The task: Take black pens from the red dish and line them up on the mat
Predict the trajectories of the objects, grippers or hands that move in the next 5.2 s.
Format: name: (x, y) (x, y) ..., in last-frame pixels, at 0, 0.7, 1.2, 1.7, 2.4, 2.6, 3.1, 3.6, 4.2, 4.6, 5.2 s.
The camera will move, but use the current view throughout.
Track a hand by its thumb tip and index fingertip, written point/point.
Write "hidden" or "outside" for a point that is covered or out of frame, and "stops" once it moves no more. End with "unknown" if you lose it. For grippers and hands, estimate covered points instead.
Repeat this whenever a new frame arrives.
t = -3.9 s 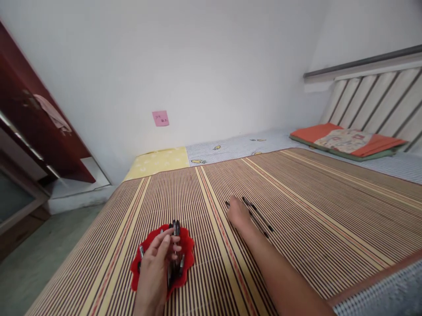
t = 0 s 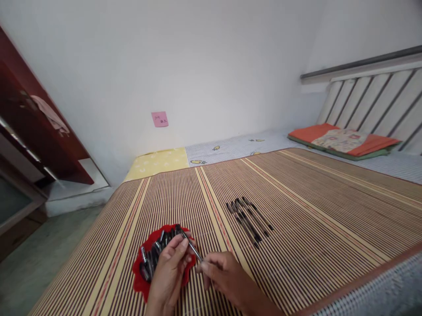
black pen: (196, 252) (230, 231) (239, 232) (243, 230) (242, 228) (242, 229) (241, 229) (242, 230) (241, 230) (240, 229) (240, 226)
black pen cap: (183, 234) (162, 233) (185, 234) (194, 237) (202, 238) (202, 238) (203, 239) (205, 238) (206, 239) (206, 239) (210, 244)
left hand: (189, 239)/(186, 235) (166, 239)/(167, 231) (188, 239)/(184, 233) (197, 240)/(191, 234) (206, 241)/(199, 236) (206, 240)/(199, 235) (206, 239)/(200, 235) (208, 240)/(202, 235) (209, 240)/(203, 235) (209, 240)/(203, 236) (215, 246)/(209, 237)
right hand: (201, 265)/(201, 282) (235, 244)/(235, 246) (247, 240)/(244, 239) (247, 238)/(244, 237) (247, 240)/(245, 238) (247, 239)/(246, 239) (248, 238)/(246, 238) (248, 238)/(245, 237) (246, 238)/(244, 237) (246, 240)/(244, 236) (231, 237)/(228, 239)

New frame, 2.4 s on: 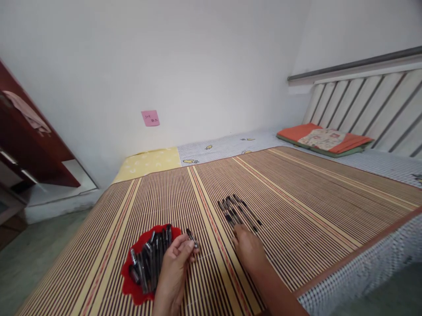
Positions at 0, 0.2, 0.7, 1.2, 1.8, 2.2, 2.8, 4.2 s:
black pen cap: (192, 238) (192, 238) (193, 238) (195, 238) (197, 239) (196, 238) (201, 243) hidden
left hand: (196, 240)/(190, 235) (196, 239)/(190, 235) (196, 239)/(191, 234) (198, 239)/(193, 235) (199, 239)/(193, 235) (199, 239)/(194, 235) (205, 244)/(200, 236) (198, 239)/(197, 234)
right hand: (237, 237)/(235, 235) (237, 236)/(237, 236) (238, 235)/(236, 235) (238, 235)/(235, 234) (236, 235)/(235, 234) (236, 237)/(235, 233) (221, 234)/(218, 237) (210, 206)/(213, 201)

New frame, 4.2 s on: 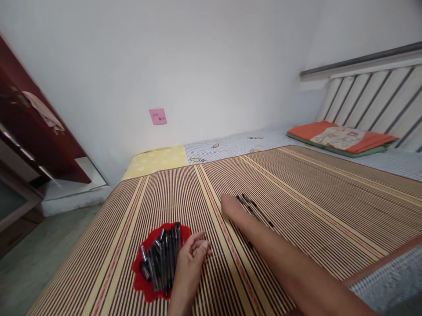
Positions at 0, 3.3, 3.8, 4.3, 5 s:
right hand: (218, 205)/(221, 200) (167, 307)/(155, 290) unknown

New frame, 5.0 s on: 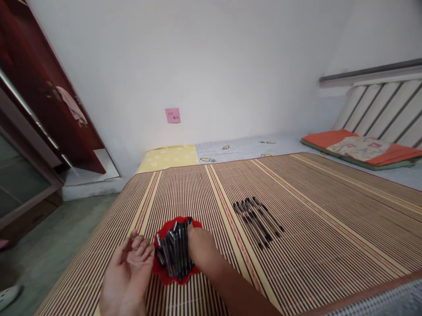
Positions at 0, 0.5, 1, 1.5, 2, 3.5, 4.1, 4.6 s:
black pen: (191, 230) (196, 241) (205, 259) (208, 259) (245, 222) (247, 231) stops
black pen cap: (190, 221) (190, 217) (195, 227) (195, 231) (183, 224) (214, 234) (257, 217) (324, 206)
left hand: (134, 238)/(133, 235) (163, 228)/(166, 224) (199, 230)/(201, 229) (194, 225)/(192, 222) (184, 225)/(183, 221) (215, 236)/(212, 228) (200, 233)/(195, 222) (145, 232)/(148, 223)
right hand: (193, 233)/(189, 234) (194, 234)/(195, 229) (206, 261)/(205, 255) (209, 265)/(210, 263) (249, 228)/(248, 230) (231, 227)/(229, 233) (256, 212)/(255, 216) (322, 202)/(323, 206)

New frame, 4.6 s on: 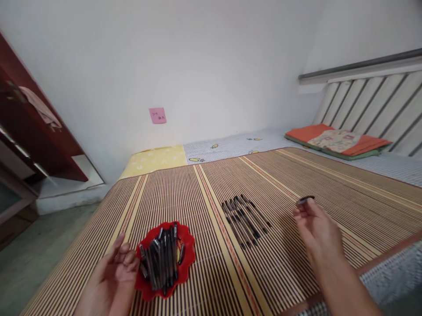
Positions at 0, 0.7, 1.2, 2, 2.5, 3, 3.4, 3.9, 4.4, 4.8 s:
black pen cap: (304, 201) (220, 203) (220, 209) stops
black pen: hidden hidden hidden hidden hidden hidden hidden (174, 250) (181, 259) (182, 268)
black pen cap: hidden hidden hidden hidden hidden hidden hidden (173, 235) (172, 233) (170, 246)
left hand: (121, 248)/(124, 237) (124, 250)/(124, 239) (123, 250)/(126, 239) (135, 246)/(135, 242) unknown
right hand: (303, 197)/(304, 201) (221, 205)/(219, 203) (224, 196)/(224, 198) unknown

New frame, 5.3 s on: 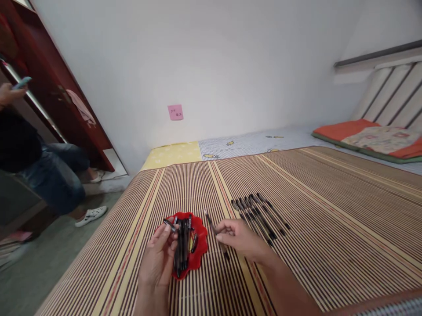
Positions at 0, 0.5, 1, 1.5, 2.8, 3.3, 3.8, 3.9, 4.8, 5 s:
black pen: (218, 237) (243, 218) (241, 221) (246, 231) stops
black pen cap: (171, 226) (177, 223) (185, 224) (194, 226) (207, 232) (235, 199) (231, 206) stops
left hand: (171, 227)/(171, 221) (179, 225)/(176, 223) (189, 226)/(185, 224) (195, 226)/(194, 221) (212, 233)/(209, 220) (192, 224)/(191, 218) (175, 222)/(175, 218) (168, 223)/(168, 220) (140, 231)/(135, 248) (142, 227)/(140, 245)
right hand: (221, 234)/(219, 233) (247, 226)/(246, 225) (243, 229)/(243, 225) (251, 219)/(251, 224) (207, 234)/(206, 234) (236, 202)/(238, 201) (235, 200)/(238, 204) (244, 197)/(246, 203) (187, 237)/(188, 228) (188, 235)/(188, 225)

